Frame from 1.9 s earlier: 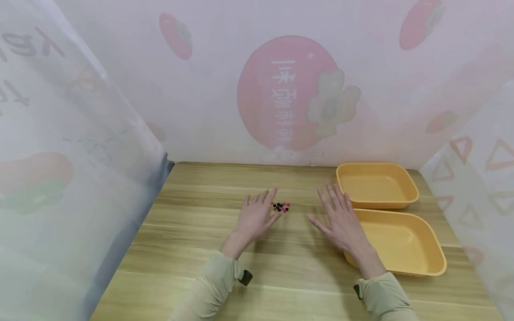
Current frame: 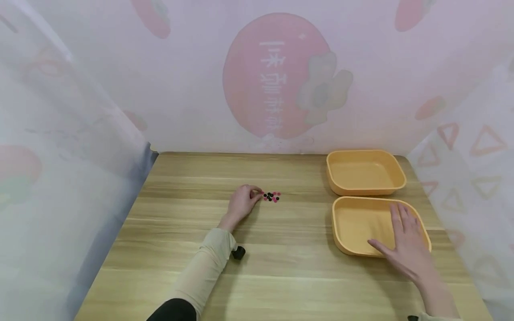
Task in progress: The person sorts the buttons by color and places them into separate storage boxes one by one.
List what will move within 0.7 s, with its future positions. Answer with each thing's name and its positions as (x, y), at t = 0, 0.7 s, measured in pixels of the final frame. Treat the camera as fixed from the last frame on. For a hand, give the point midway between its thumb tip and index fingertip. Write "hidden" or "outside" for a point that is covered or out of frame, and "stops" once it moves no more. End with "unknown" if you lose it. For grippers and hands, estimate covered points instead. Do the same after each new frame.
right hand: (370, 220) (398, 232)

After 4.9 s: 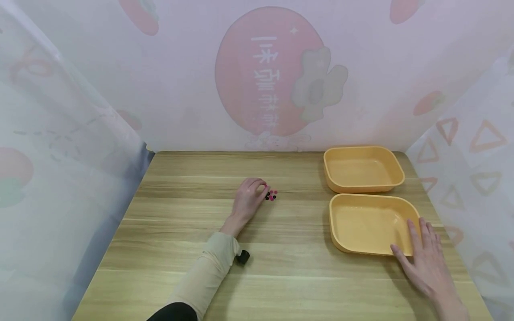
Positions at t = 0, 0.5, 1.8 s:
pink button: (268, 186) (285, 184) (347, 208)
left hand: (258, 185) (277, 185) (335, 207)

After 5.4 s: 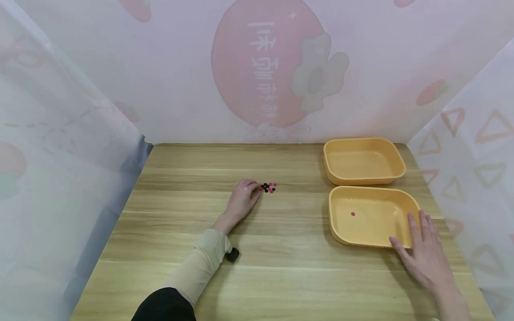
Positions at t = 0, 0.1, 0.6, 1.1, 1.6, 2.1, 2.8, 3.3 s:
pink button: (262, 190) (262, 190) (262, 190) (262, 189) (261, 189) (258, 187) (256, 181) (259, 170)
left hand: (252, 189) (252, 189) (253, 189) (253, 189) (252, 189) (250, 187) (249, 181) (253, 171)

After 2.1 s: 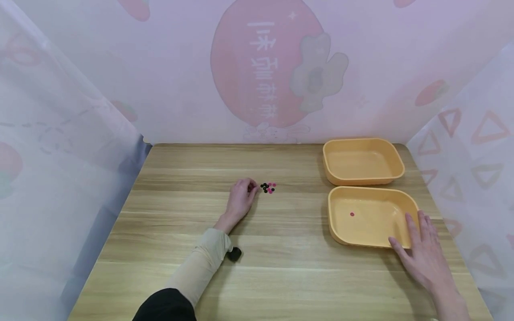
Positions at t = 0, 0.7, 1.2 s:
pink button: (257, 187) (255, 181) (258, 171)
left hand: (249, 187) (248, 181) (252, 171)

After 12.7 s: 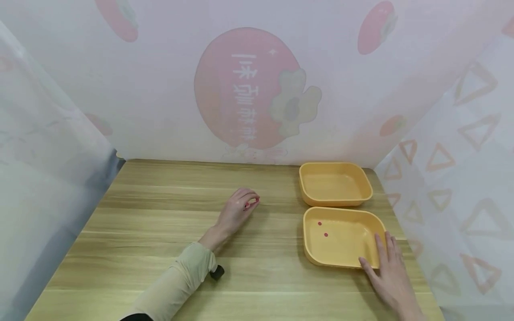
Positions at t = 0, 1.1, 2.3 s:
pink button: (258, 199) (274, 203) (318, 219)
left hand: (250, 200) (267, 205) (308, 217)

